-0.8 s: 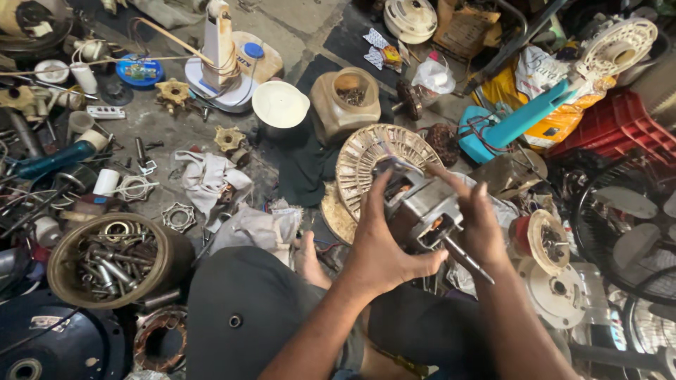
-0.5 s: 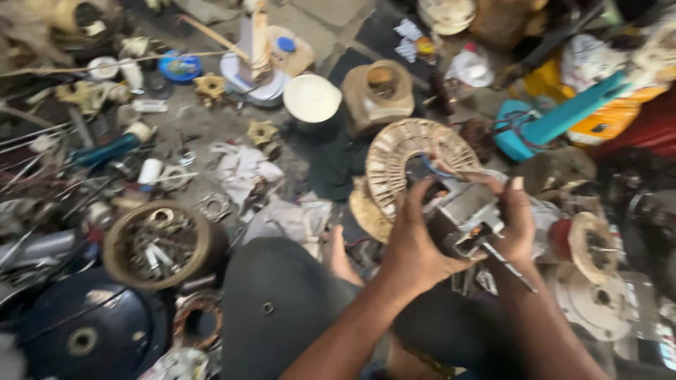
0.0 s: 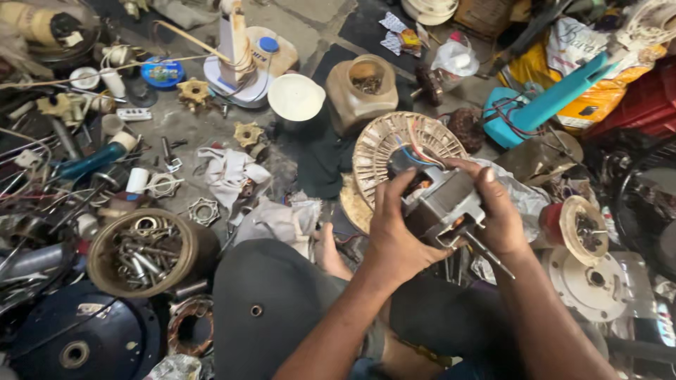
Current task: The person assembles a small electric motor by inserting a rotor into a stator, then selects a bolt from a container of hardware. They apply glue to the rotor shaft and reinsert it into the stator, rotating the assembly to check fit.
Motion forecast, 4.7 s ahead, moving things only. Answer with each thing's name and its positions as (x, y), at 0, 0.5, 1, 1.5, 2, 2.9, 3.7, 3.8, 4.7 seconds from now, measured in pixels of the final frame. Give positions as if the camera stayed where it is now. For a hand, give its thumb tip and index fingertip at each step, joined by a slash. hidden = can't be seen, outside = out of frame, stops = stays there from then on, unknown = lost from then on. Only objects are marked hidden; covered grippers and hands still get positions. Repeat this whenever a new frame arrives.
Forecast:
small electric motor with shaft: (439, 203) (438, 203) (424, 189) (427, 189) (457, 128) (418, 160) stops
left hand: (465, 239)/(410, 170) (456, 242)/(406, 166) (439, 234)/(404, 172) (430, 235)/(436, 189) (443, 160)/(489, 137) (385, 177)/(424, 139) (238, 224)/(245, 216) (238, 225)/(251, 210) (246, 241)/(243, 221)
right hand: (492, 170)/(450, 165) (483, 181)/(448, 170) (455, 198)/(450, 163) (426, 234)/(453, 179) (439, 174)/(476, 120) (394, 194)/(420, 144) (388, 246)/(391, 231) (339, 255)/(338, 234) (299, 175)/(299, 162)

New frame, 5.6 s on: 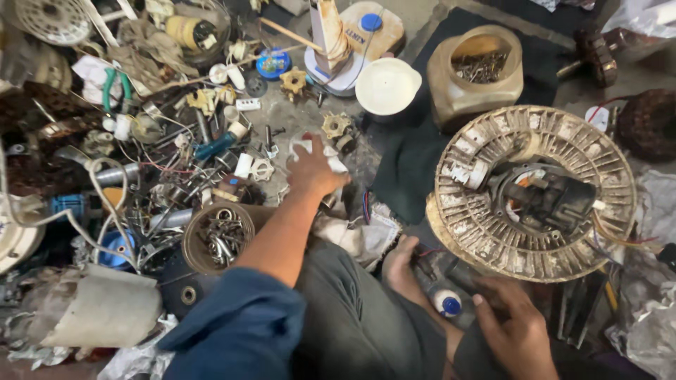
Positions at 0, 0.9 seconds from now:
crumpled white rag: (317, 156) (279, 163)
left hand: (345, 183)/(314, 137) (353, 171)/(335, 130)
right hand: (478, 301)/(481, 279) (441, 310)/(453, 273)

